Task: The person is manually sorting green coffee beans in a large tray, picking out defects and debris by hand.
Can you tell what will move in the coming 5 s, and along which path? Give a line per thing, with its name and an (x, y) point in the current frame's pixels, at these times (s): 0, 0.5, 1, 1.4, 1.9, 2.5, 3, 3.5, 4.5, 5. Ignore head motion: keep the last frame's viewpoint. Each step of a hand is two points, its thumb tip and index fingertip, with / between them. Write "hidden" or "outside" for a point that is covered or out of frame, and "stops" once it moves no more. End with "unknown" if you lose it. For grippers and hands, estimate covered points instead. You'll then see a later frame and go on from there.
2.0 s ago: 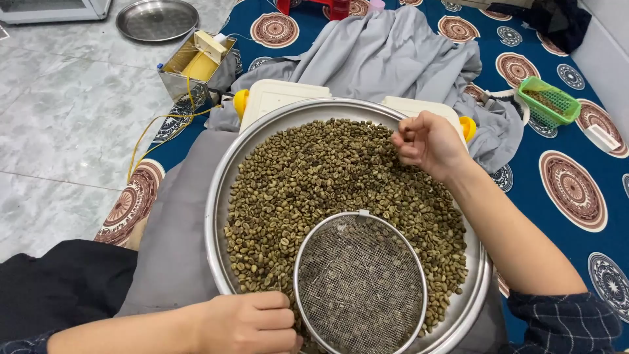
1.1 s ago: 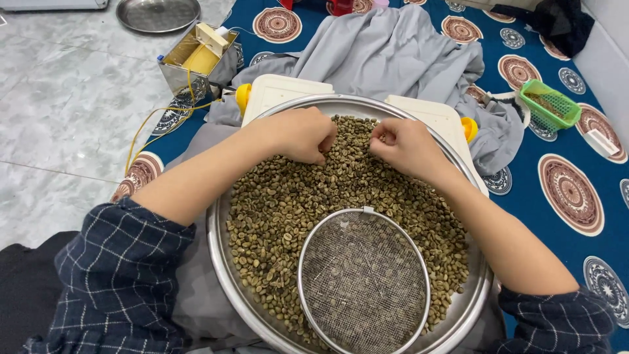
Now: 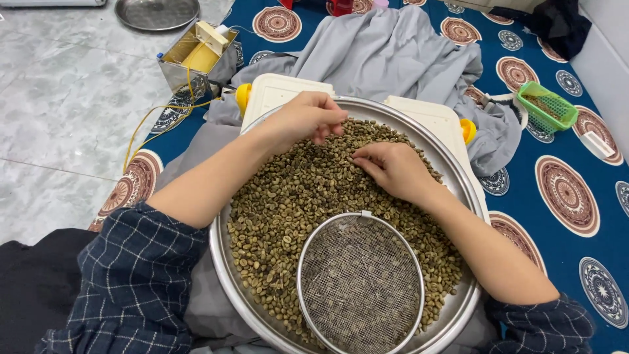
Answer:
left hand: (342, 115)/(341, 121) (329, 132)/(330, 142) (330, 153)/(330, 154) (338, 132)/(328, 138) (341, 138)/(335, 149) (340, 146)/(339, 150) (337, 141)/(341, 145) (335, 146)/(336, 145) (342, 144)/(345, 147) (340, 116)/(339, 128)
right hand: (361, 160)/(356, 155) (376, 151)/(368, 150) (366, 160)/(361, 156) (375, 155)/(364, 157) (365, 154)/(357, 154) (362, 151)/(353, 146) (362, 145)/(355, 142) (367, 152)/(363, 146) (373, 131)/(367, 141) (355, 151)/(353, 146)

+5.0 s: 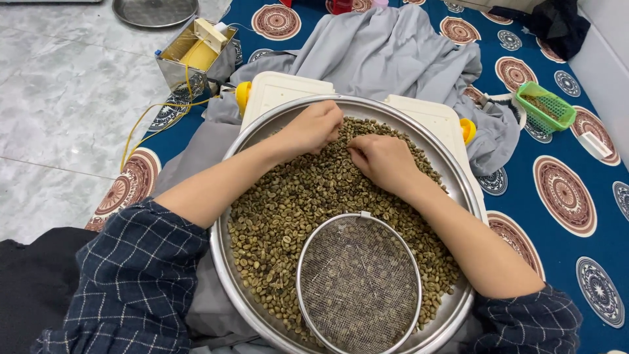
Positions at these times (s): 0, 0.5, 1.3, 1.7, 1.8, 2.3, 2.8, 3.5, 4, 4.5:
handful of green coffee beans: hidden (384, 139) (390, 130) (393, 126) (394, 122) (392, 125) (390, 128) (387, 132) (385, 134) hidden
left hand: (340, 115)/(339, 127) (339, 137)/(343, 139) (338, 138)/(337, 133) (319, 97)/(324, 102) (327, 103)/(329, 111) (337, 123)/(333, 130) (335, 132)/(345, 133) (332, 133)/(338, 134) (335, 131)/(336, 132) (337, 137)/(337, 137)
right hand: (355, 150)/(352, 145) (391, 115)/(376, 113) (363, 133)/(359, 131) (397, 106)/(388, 109) (392, 102)/(379, 104) (356, 140)/(355, 138) (389, 109)/(380, 110) (358, 138)/(357, 139) (379, 124)/(367, 123) (360, 138)/(362, 141)

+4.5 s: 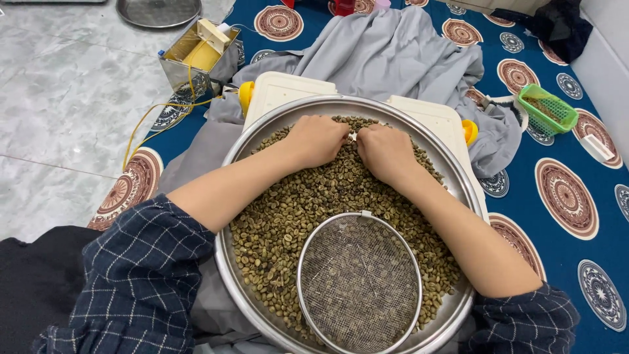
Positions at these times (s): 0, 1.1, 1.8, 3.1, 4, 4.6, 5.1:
left hand: (339, 138)/(338, 138) (334, 144)/(336, 149) (333, 143)/(330, 139) (339, 126)/(331, 140) (355, 121)/(351, 128) (346, 134)/(335, 149) (334, 146)/(333, 145)
right hand: (362, 138)/(364, 141) (363, 152)/(359, 154) (369, 158)/(371, 156) (356, 156)/(356, 156) (375, 129)/(369, 138) (362, 155)/(357, 152) (376, 130)/(367, 138)

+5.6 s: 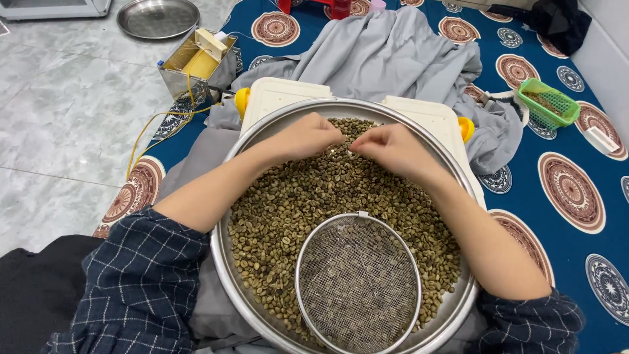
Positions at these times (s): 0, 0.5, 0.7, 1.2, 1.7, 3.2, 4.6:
left hand: (348, 136)/(317, 148) (333, 152)/(332, 152) (333, 152)/(328, 150) (332, 149)/(327, 153) (333, 136)/(339, 145) (330, 126)/(324, 132) (339, 131)/(345, 138)
right hand: (364, 144)/(353, 150) (356, 157)/(353, 155) (363, 150)/(367, 152) (357, 160)/(353, 153) (361, 149)/(354, 143) (358, 158)/(352, 150) (358, 156)/(353, 152)

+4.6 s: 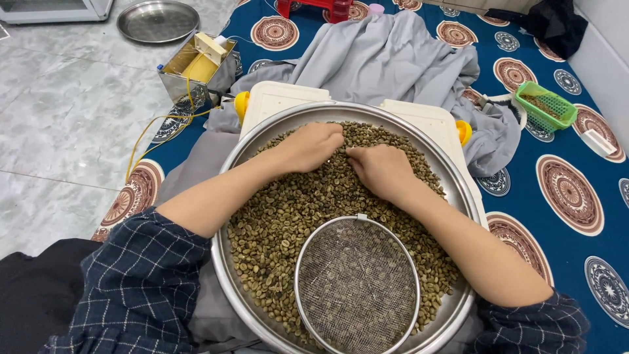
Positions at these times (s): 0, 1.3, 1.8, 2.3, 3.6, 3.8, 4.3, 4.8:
left hand: (339, 133)/(344, 140) (333, 151)/(333, 147) (334, 146)/(330, 142) (331, 145)/(329, 144) (329, 148)/(328, 148) (328, 152)/(330, 151) (327, 146)/(326, 142) (328, 143)/(326, 139)
right hand: (357, 158)/(352, 154) (375, 132)/(375, 141) (353, 160)/(348, 155) (383, 128)/(381, 134) (355, 152)/(356, 151) (388, 122)/(380, 122) (362, 146)/(359, 145) (359, 154)/(360, 151)

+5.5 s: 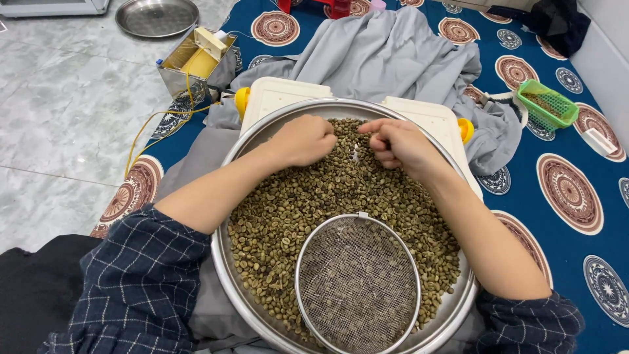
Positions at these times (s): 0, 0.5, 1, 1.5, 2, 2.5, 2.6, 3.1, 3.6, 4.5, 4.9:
left hand: (327, 135)/(324, 150) (327, 146)/(324, 148) (335, 135)/(331, 137) (325, 132)/(326, 140) (325, 145)/(321, 147) (337, 134)/(333, 139) (335, 132)/(330, 138) (335, 144)/(326, 146) (326, 146)/(328, 144) (327, 142)/(321, 138) (327, 141)/(313, 142)
right hand: (379, 134)/(362, 131) (354, 157)/(350, 153) (367, 134)/(363, 139) (359, 145)/(355, 149) (354, 154)/(354, 153) (393, 127)/(384, 123) (389, 132)/(377, 130) (359, 156)/(357, 155) (372, 131)/(370, 141) (363, 156)/(360, 154) (365, 138)/(365, 145)

